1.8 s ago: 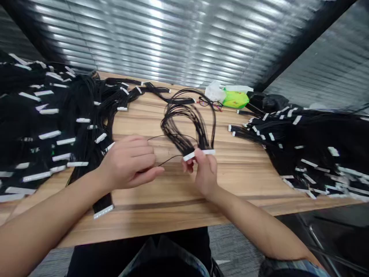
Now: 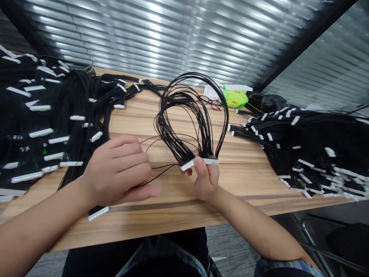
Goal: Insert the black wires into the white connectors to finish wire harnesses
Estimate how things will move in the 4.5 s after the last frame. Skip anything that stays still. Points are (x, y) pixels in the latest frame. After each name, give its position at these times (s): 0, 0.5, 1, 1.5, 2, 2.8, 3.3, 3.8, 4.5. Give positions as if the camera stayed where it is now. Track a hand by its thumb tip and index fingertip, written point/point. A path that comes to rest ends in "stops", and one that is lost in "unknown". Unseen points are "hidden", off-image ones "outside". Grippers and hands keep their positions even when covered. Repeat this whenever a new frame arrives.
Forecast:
black wire harness with white connectors: (190, 127) (193, 126) (173, 141) (188, 133) (181, 137) (193, 130) (164, 142) (142, 173) (137, 178)
left hand: (161, 191)/(140, 183) (158, 150)/(159, 146) (161, 143)/(165, 146) (167, 165)/(171, 169) (162, 169)/(169, 169) (156, 144)/(156, 143) (149, 135)/(160, 131) (163, 155)/(165, 159) (174, 169)/(167, 173)
right hand: (195, 158)/(181, 172) (196, 158)/(182, 172) (186, 174)/(176, 192) (193, 160)/(181, 175) (186, 166)/(177, 182) (199, 159)/(187, 171) (180, 166)/(178, 185) (173, 181)/(177, 201) (173, 189)/(178, 208)

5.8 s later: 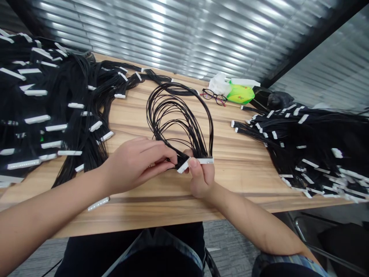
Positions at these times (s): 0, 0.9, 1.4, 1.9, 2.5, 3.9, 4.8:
black wire harness with white connectors: (180, 129) (196, 123) (177, 129) (172, 134) (152, 151) (179, 132) (189, 126)
left hand: (172, 161)/(172, 162) (163, 142)/(163, 142) (148, 127)/(146, 131) (164, 132)/(161, 136) (163, 130)/(163, 139) (166, 139)/(173, 137) (164, 156)/(178, 164)
right hand: (188, 158)/(180, 174) (202, 152)/(188, 166) (193, 148)/(186, 169) (186, 158)/(179, 178) (174, 163)/(178, 184) (192, 165)/(182, 181) (193, 160)/(184, 171)

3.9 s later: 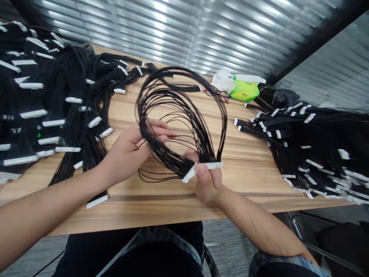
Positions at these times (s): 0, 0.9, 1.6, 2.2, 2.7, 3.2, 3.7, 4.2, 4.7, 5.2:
black wire harness with white connectors: (180, 129) (192, 124) (181, 132) (174, 130) (197, 119) (192, 123) (187, 123) (186, 125) (182, 128) (180, 131)
left hand: (167, 137)/(174, 134) (165, 155)/(179, 163) (175, 165)/(167, 161) (169, 167)/(151, 166) (160, 135)/(158, 135) (154, 159)/(178, 159) (171, 162)/(176, 160) (175, 160)/(172, 158) (171, 161)/(174, 160) (172, 158)/(168, 162)
right hand: (194, 164)/(183, 180) (195, 160)/(185, 170) (182, 159)/(177, 172) (185, 149)/(178, 166) (204, 148)/(186, 162) unknown

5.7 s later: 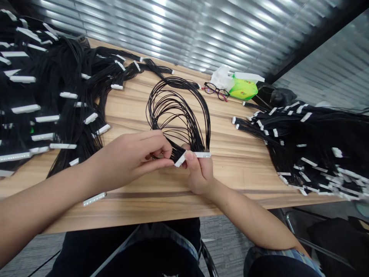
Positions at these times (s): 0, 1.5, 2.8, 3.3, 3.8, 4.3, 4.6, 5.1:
black wire harness with white connectors: (180, 125) (188, 123) (180, 122) (193, 118) (190, 120) (189, 117) (186, 120) (179, 120)
left hand: (172, 159)/(162, 159) (160, 151)/(178, 154) (169, 159)/(153, 163) (166, 159)/(163, 158) (167, 159)/(151, 170) (161, 196)/(166, 187) (153, 173)/(165, 170) (154, 141)/(152, 141)
right hand: (185, 152)/(178, 166) (192, 153)/(183, 163) (190, 153)/(179, 167) (208, 132)/(193, 151) (202, 135)/(188, 155) (202, 145)/(189, 162) (201, 144)/(184, 161) (193, 149)/(180, 166)

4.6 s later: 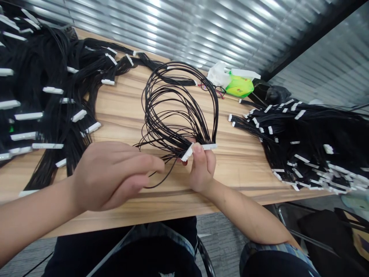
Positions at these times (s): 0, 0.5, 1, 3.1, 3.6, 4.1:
black wire harness with white connectors: (180, 118) (173, 118) (178, 117) (149, 145) (183, 115) (173, 120)
left hand: (144, 175)/(158, 170) (147, 140)/(144, 140) (137, 130)/(129, 135) (165, 140)/(165, 138) (146, 121)/(136, 85) (160, 154)/(169, 162)
right hand: (196, 142)/(179, 160) (188, 148)/(175, 165) (191, 149)/(181, 167) (178, 166)/(169, 190) (196, 151)/(184, 168) (185, 158)/(171, 168)

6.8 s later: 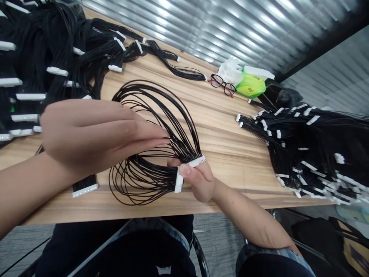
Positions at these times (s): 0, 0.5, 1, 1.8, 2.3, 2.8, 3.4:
black wire harness with white connectors: (159, 145) (156, 151) (157, 168) (158, 175) (155, 173) (186, 127) (190, 124)
left hand: (157, 141)/(159, 129) (161, 132)/(165, 131) (164, 145)/(171, 152) (171, 160)/(175, 170) (170, 158)/(177, 170) unknown
right hand: (177, 166)/(176, 187) (173, 160)/(179, 178) (173, 177)/(182, 194) (174, 190)/(183, 200) (170, 184)/(180, 198) (197, 154)/(181, 169) (200, 150)/(182, 161)

